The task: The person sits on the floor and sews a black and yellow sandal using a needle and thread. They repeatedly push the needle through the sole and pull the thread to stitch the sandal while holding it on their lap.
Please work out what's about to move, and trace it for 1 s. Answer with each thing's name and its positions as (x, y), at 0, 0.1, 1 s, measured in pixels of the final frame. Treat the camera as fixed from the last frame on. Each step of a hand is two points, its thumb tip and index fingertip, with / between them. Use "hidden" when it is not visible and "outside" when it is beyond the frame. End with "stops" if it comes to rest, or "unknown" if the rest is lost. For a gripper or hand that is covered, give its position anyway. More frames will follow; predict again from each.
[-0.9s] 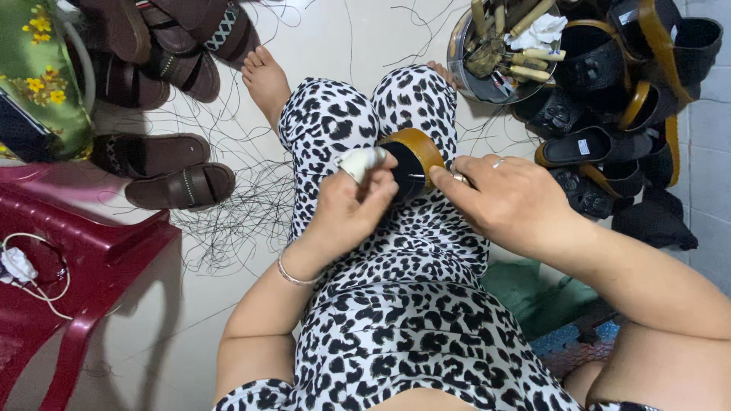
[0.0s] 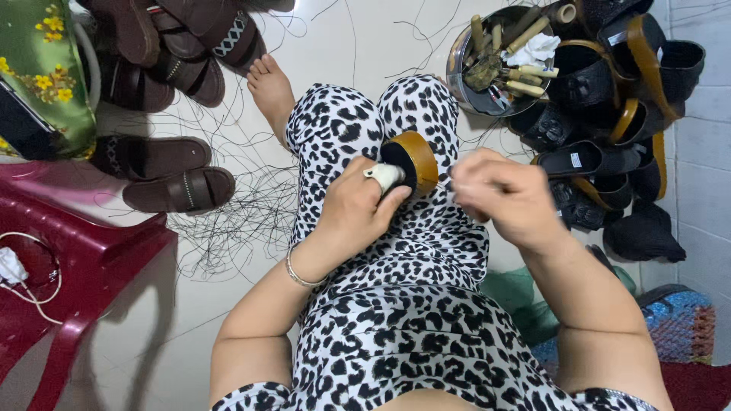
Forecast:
sewing needle tool: (453, 196) (452, 192) (443, 161)
left hand: (405, 191)/(395, 179) (400, 190)/(391, 184) (382, 192)/(394, 169)
right hand: (467, 194)/(466, 202) (533, 205)/(527, 215) (461, 155)/(455, 164)

